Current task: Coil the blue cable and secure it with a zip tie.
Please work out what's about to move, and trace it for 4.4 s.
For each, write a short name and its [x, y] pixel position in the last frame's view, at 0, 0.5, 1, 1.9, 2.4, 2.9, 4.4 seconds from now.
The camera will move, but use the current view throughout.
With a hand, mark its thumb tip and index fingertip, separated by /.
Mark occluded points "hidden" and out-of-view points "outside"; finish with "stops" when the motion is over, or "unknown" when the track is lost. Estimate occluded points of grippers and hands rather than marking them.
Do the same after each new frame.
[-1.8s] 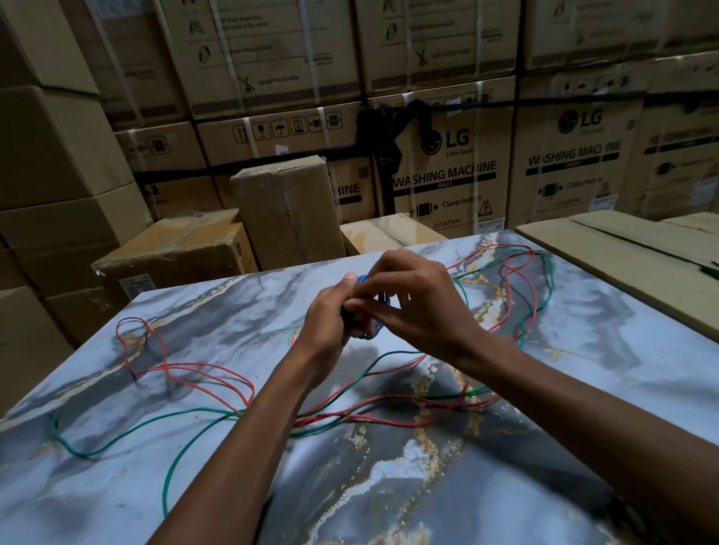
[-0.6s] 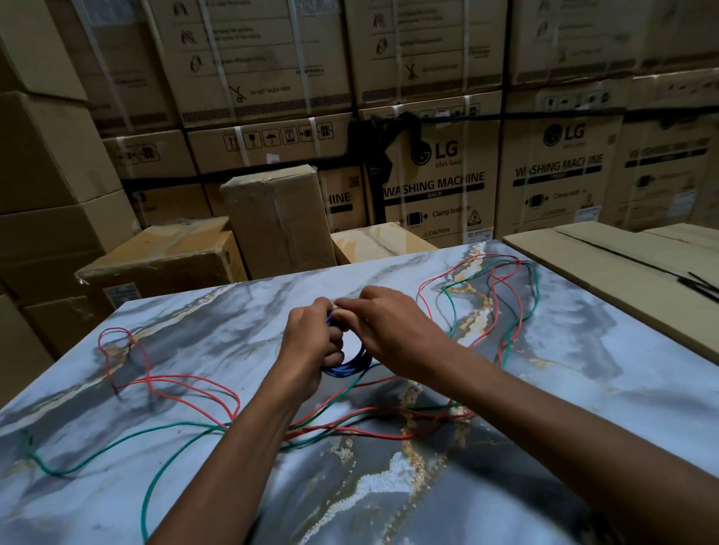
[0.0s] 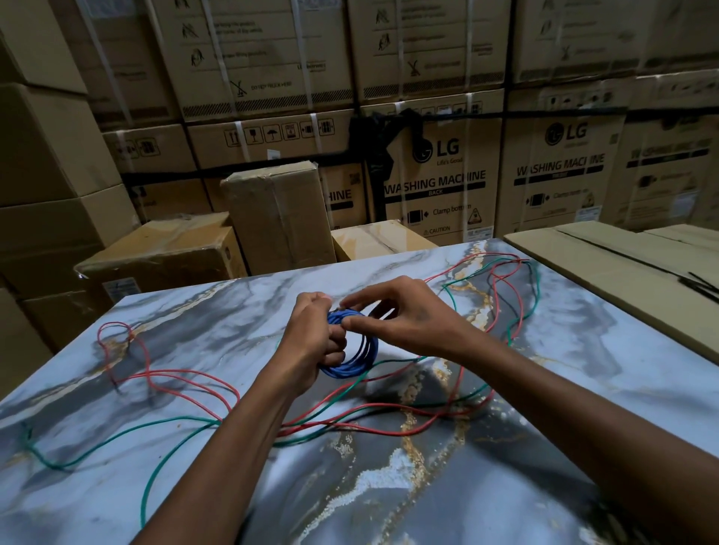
coiled blue cable: [349, 344] [355, 350] [361, 329] [372, 316] [429, 345] [520, 330] [596, 352]
left hand: [324, 304]/[331, 305] [323, 312]/[332, 311] [339, 290]/[362, 303] [351, 278]/[365, 308] [420, 290]/[426, 328] [501, 283]/[526, 301] [582, 304]/[589, 344]
right hand: [346, 317]/[340, 299] [344, 307]/[333, 304] [358, 285]/[352, 290] [390, 275]/[380, 289] [442, 311]/[429, 283] [538, 296]/[516, 290] outside

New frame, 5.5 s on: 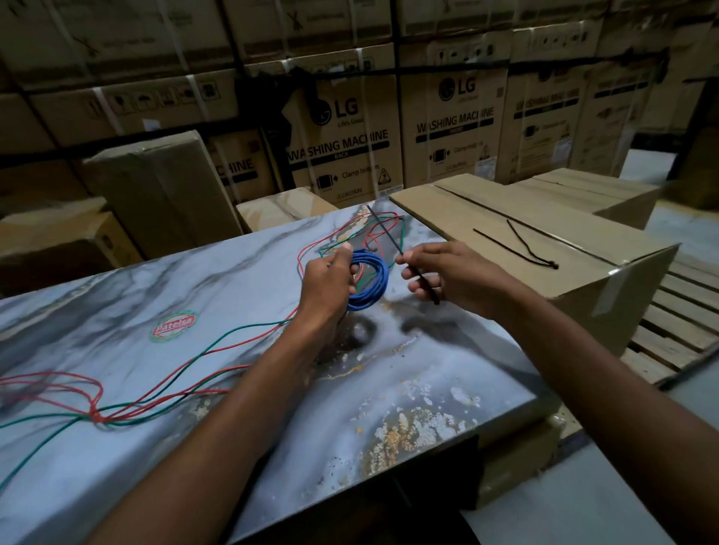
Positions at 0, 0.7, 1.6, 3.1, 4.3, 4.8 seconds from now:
coiled blue cable: [364, 280] [217, 301] [212, 319] [222, 315] [244, 331] [244, 330]
black zip tie: [404, 256] [276, 261] [219, 311] [243, 335] [234, 303] [233, 301]
left hand: [342, 242]/[356, 270] [189, 266]/[210, 296] [176, 284]/[204, 302] [198, 281]/[225, 302] [220, 289]/[238, 318] [218, 288]/[242, 309]
right hand: [405, 257]/[397, 265] [277, 251]/[268, 257] [234, 315]/[221, 309] [217, 289]/[239, 308] [249, 308]/[236, 295] [242, 314]/[253, 315]

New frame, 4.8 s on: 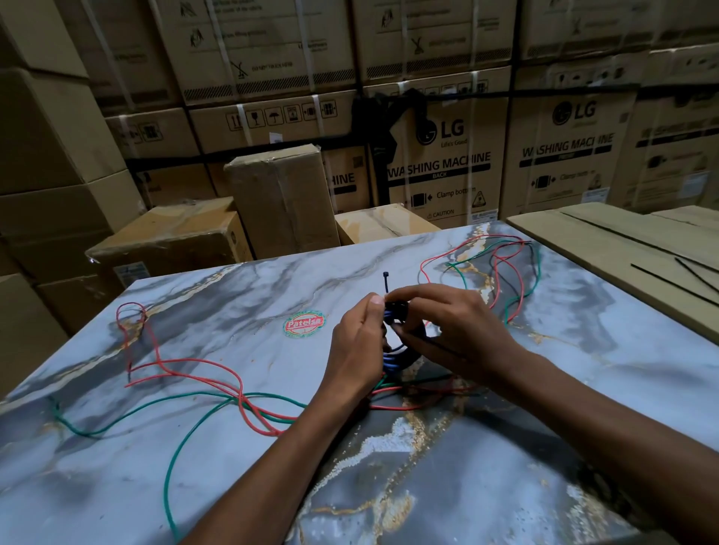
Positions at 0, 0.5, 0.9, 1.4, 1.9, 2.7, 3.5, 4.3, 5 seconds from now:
black zip tie: [392, 308] [396, 311] [412, 290] [414, 291] [410, 299] [397, 304] [399, 303] stops
left hand: [379, 293]/[394, 318] [383, 290]/[392, 322] [386, 293]/[400, 319] [393, 294]/[403, 322] [394, 299]/[404, 326] [385, 301]/[387, 340] [384, 301]/[384, 340] [397, 304]/[390, 330] [392, 300]/[394, 334]
right hand: [399, 323]/[411, 326] [392, 321]/[409, 313] [408, 292]/[414, 288] [417, 287]/[406, 287] [414, 284]/[409, 287] [410, 305]/[413, 273] [417, 291]/[410, 284] [419, 297]/[408, 272] [413, 303]/[414, 294]

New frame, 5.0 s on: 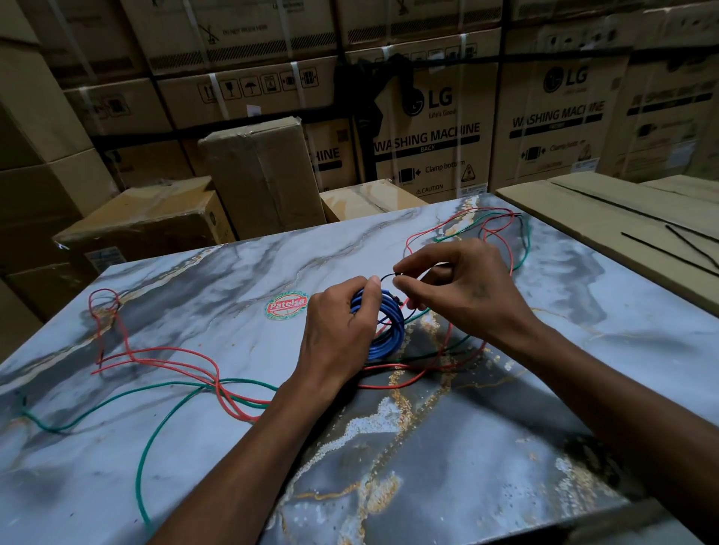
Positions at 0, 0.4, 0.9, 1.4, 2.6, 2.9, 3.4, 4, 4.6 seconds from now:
black zip tie: [389, 278] [391, 288] [396, 298] [382, 290] [386, 291] stops
left hand: [376, 276]/[379, 311] [389, 288]/[385, 317] [388, 290]/[391, 312] [378, 290]/[380, 317] [385, 294]/[379, 323] [386, 299]/[373, 326] [382, 292]/[379, 312] [382, 295]/[377, 317] [386, 300]/[377, 319]
right hand: [398, 279]/[399, 270] [395, 282]/[395, 264] [393, 282]/[390, 281] [408, 287]/[391, 276] [399, 282]/[392, 253] [398, 286]/[385, 261] [397, 294]/[387, 266] [402, 295]/[393, 263] [396, 302]/[392, 283]

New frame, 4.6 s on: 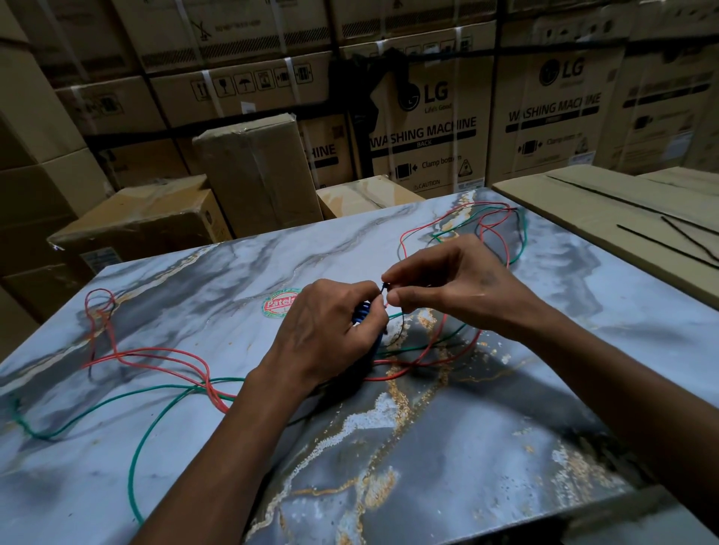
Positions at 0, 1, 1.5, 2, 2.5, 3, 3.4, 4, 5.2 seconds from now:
coiled blue cable: [367, 323] [371, 333] [376, 339] [373, 346] [373, 341] [378, 335] [372, 339] stops
black zip tie: [386, 289] [392, 299] [398, 297] [400, 280] [390, 281] [402, 280] [399, 270] stops
left hand: [382, 296]/[373, 315] [386, 295]/[384, 312] [385, 291]/[382, 320] [385, 293]/[370, 327] [375, 291]/[361, 321] [379, 282]/[367, 317] [371, 293]/[352, 319] [366, 290]/[356, 321] [368, 287]/[363, 319]
right hand: [392, 298]/[388, 279] [397, 301]/[395, 292] [394, 277]/[388, 286] [412, 251]/[411, 263] [388, 278]/[380, 282] [401, 276]/[397, 287] [406, 253]/[405, 270] [377, 291]/[378, 301] [380, 293]/[381, 308]

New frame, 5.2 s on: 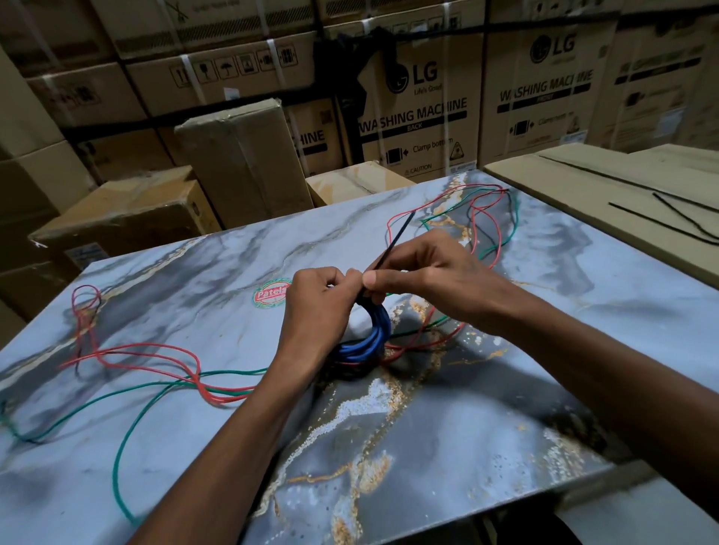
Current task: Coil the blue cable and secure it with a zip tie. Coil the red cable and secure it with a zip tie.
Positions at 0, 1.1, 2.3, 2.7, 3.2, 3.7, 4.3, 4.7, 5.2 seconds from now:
coiled blue cable: [362, 329] [366, 335] [378, 332] [367, 302] [354, 283] [367, 263] [302, 298] [113, 405] outside
black zip tie: [386, 254] [383, 249] [391, 238] [352, 221] [337, 223] [357, 207] [285, 247] [81, 351] outside
left hand: [358, 273]/[354, 305] [361, 285]/[353, 311] [377, 275]/[359, 311] [341, 248]/[348, 283] [313, 243]/[345, 251] [349, 266]/[360, 261] [277, 295]/[273, 270] outside/[25, 397] outside
right hand: [369, 278]/[372, 293] [370, 290]/[374, 288] [381, 269]/[378, 268] [366, 246]/[359, 246] [365, 292]/[359, 276] [380, 268]/[383, 250] [325, 308]/[326, 270] [136, 422]/[150, 368] outside

